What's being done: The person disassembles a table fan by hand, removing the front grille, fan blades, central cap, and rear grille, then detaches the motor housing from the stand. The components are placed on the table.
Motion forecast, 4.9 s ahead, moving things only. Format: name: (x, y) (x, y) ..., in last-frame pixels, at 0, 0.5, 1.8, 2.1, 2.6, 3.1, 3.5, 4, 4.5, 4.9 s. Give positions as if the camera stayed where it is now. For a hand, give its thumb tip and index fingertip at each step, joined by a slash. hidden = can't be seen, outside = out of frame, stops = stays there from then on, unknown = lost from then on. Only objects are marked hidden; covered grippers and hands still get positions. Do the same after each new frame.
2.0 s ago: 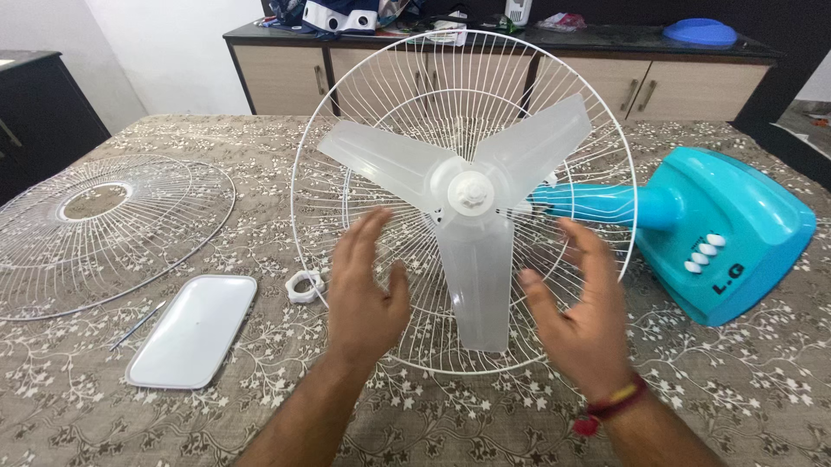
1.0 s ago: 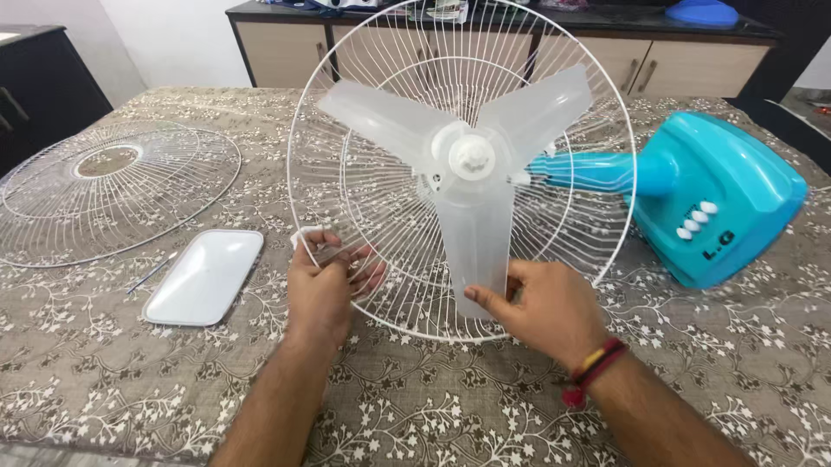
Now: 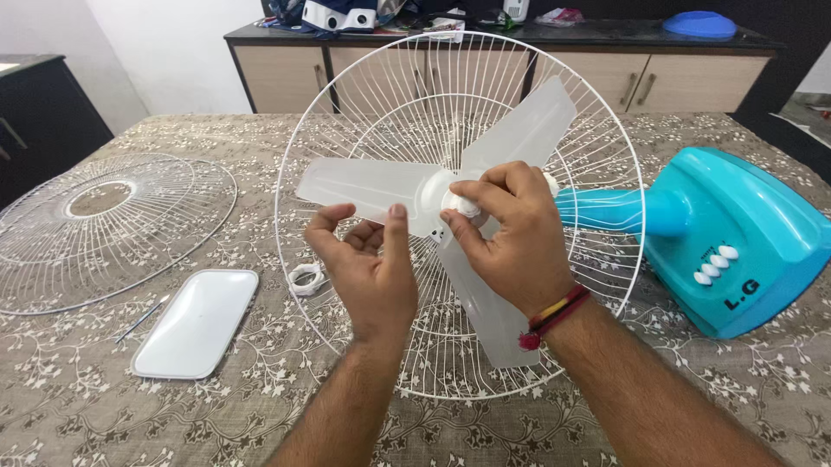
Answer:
white central blade cap: (461, 204) (462, 211) (459, 218) (450, 220) (459, 226) (459, 225) (455, 218) (451, 201) (459, 207) (451, 203)
left hand: (395, 211)/(352, 203) (431, 220)/(457, 229) (412, 223)/(446, 237) (406, 221)/(443, 241) (410, 221)/(442, 246) (408, 217)/(442, 241) (409, 213)/(439, 241) (407, 197)/(441, 217) (412, 206)/(442, 226) (406, 204)/(439, 224)
right hand: (444, 219)/(457, 192) (450, 225)/(465, 200) (446, 232)/(476, 220) (433, 233)/(460, 221) (436, 240)/(466, 221) (433, 233)/(464, 227) (432, 229)/(464, 220) (426, 211)/(456, 206) (432, 206)/(471, 203) (427, 209)/(455, 202)

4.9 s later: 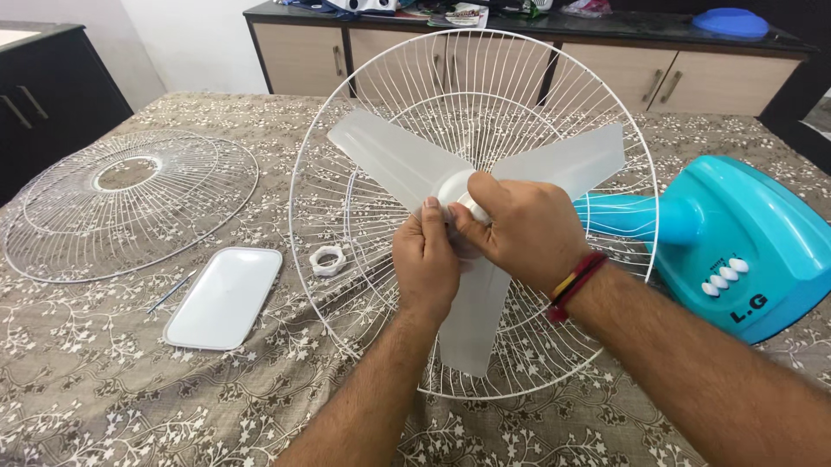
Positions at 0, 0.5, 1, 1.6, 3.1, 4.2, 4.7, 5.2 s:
left hand: (429, 204)/(461, 225) (434, 204)/(462, 224) (435, 202)/(463, 226) (435, 201)/(463, 223) (429, 203)/(457, 222) (477, 222)/(464, 201) (450, 232)/(464, 205) (447, 230)/(458, 202)
right hand: (452, 212)/(479, 206) (454, 217)/(484, 208) (453, 213)/(486, 209) (455, 213)/(482, 206) (451, 215)/(477, 214) (469, 251)/(473, 196) (477, 228)/(472, 198) (473, 221)/(465, 199)

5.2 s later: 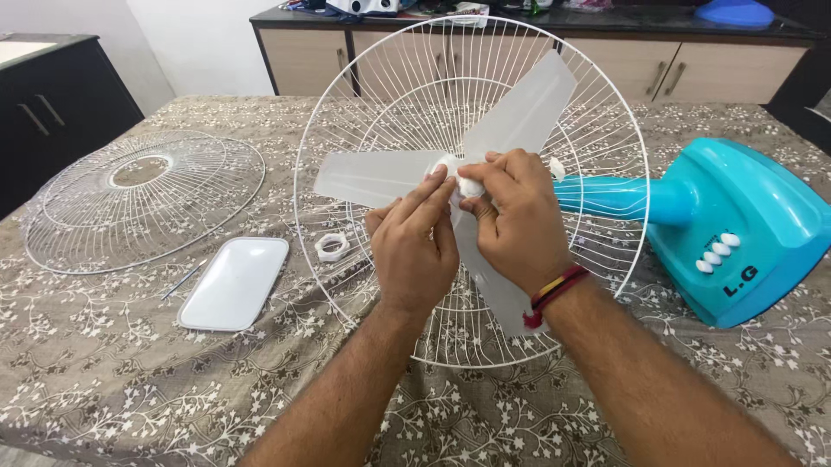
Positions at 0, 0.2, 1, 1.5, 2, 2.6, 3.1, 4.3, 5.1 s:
translucent three-blade fan propeller: (469, 185) (466, 179) (477, 199) (475, 208) (479, 214) (471, 240) (470, 240) (478, 226) (474, 222)
white central blade cap: (470, 184) (467, 178) (478, 191) (481, 200) (492, 207) (482, 233) (472, 233) (482, 221) (475, 225)
left hand: (443, 207)/(453, 179) (442, 216)/(448, 183) (469, 240)/(458, 150) (483, 268)/(437, 137) (481, 271)/(463, 170) (477, 293)/(456, 193) (478, 296)/(456, 196) (486, 276)/(444, 192) (481, 262)/(443, 195)
right hand: (467, 196)/(459, 175) (461, 195)/(466, 172) (468, 138)/(487, 139) (461, 209)/(489, 196) (466, 207)/(489, 197) (454, 228)/(476, 215) (457, 217)/(477, 222) (463, 238)/(478, 207) (446, 250)/(491, 223)

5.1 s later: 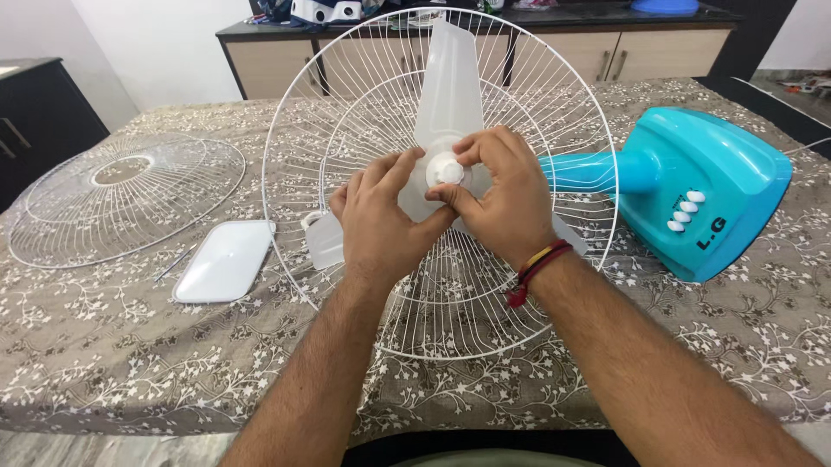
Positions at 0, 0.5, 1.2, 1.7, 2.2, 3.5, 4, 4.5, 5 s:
left hand: (456, 207)/(417, 151) (458, 207)/(421, 153) (452, 201)/(433, 144) (439, 184)/(419, 137) (444, 181)/(429, 148) (448, 185)/(430, 153) stops
right hand: (424, 195)/(460, 167) (444, 191)/(459, 161) (462, 199)/(459, 153) (457, 207)/(469, 164) (454, 213)/(464, 161) stops

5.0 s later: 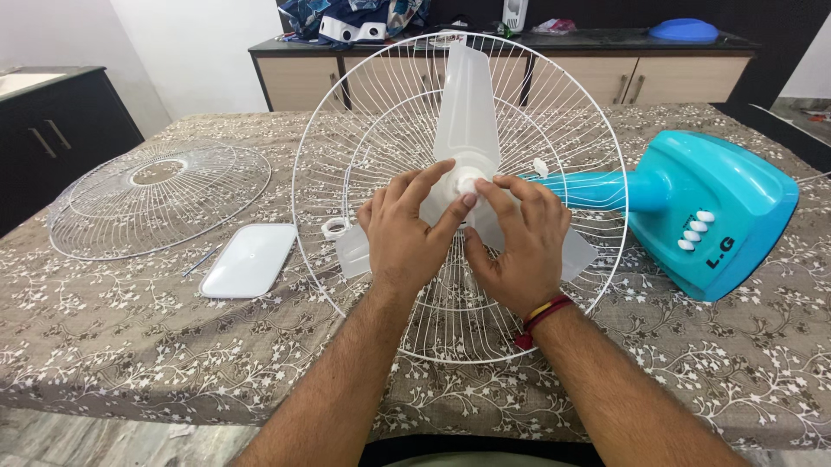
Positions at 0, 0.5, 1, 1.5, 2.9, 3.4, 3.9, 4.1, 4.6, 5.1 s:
left hand: (468, 200)/(449, 169) (472, 203)/(448, 170) (459, 191)/(450, 165) (465, 196)/(449, 166) (467, 199)/(448, 168) (469, 200)/(449, 168) (443, 201)/(446, 163) (443, 203)/(444, 164) (455, 202)/(445, 163) (451, 199)/(445, 163)
right hand: (469, 230)/(481, 183) (470, 230)/(482, 183) (471, 232)/(486, 178) (470, 232)/(480, 179) (470, 230)/(481, 183) (469, 229)/(484, 182) (474, 205)/(476, 157) (470, 199)/(458, 169) (472, 204)/(469, 163) (467, 203)/(474, 169)

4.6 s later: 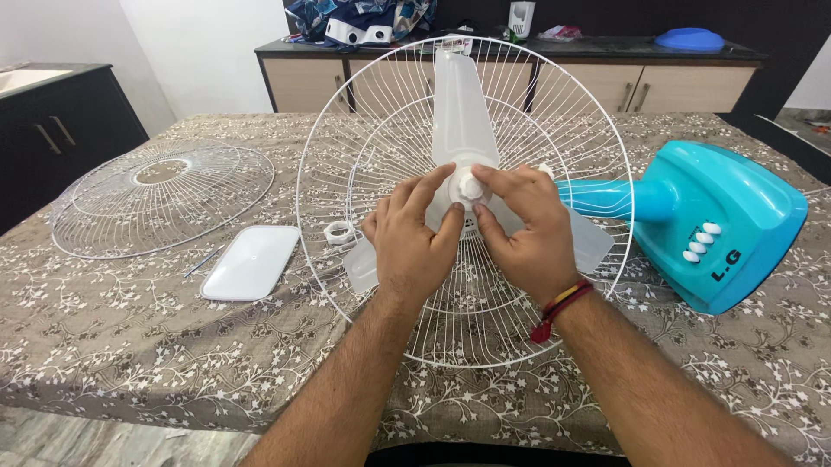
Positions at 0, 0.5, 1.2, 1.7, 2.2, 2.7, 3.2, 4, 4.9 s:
translucent three-blade fan propeller: (469, 187) (469, 187) (468, 186) (473, 185) (472, 186) (472, 186) (472, 186) (503, 167) (512, 171)
white central blade cap: (469, 187) (470, 187) (469, 185) (472, 200) (467, 206) (415, 217) (299, 247) (332, 261) (328, 262)
white wire rear grille: (465, 200) (465, 200) (465, 200) (465, 200) (465, 200) (465, 200) (474, 196) (503, 180) (504, 183)
left hand: (459, 208)/(450, 168) (456, 204)/(450, 168) (453, 210)/(449, 168) (466, 220)/(457, 175) (466, 227)/(457, 189) (436, 212)/(425, 179) (312, 247)/(300, 221) (346, 271)/(331, 247) (349, 235)/(336, 201)
right hand: (476, 209)/(474, 169) (471, 209)/(479, 175) (465, 205)/(470, 172) (473, 214)/(486, 182) (466, 219)/(489, 183) (482, 206)/(498, 189) (612, 195)/(614, 219) (644, 200)/(630, 204) (572, 208)/(590, 184)

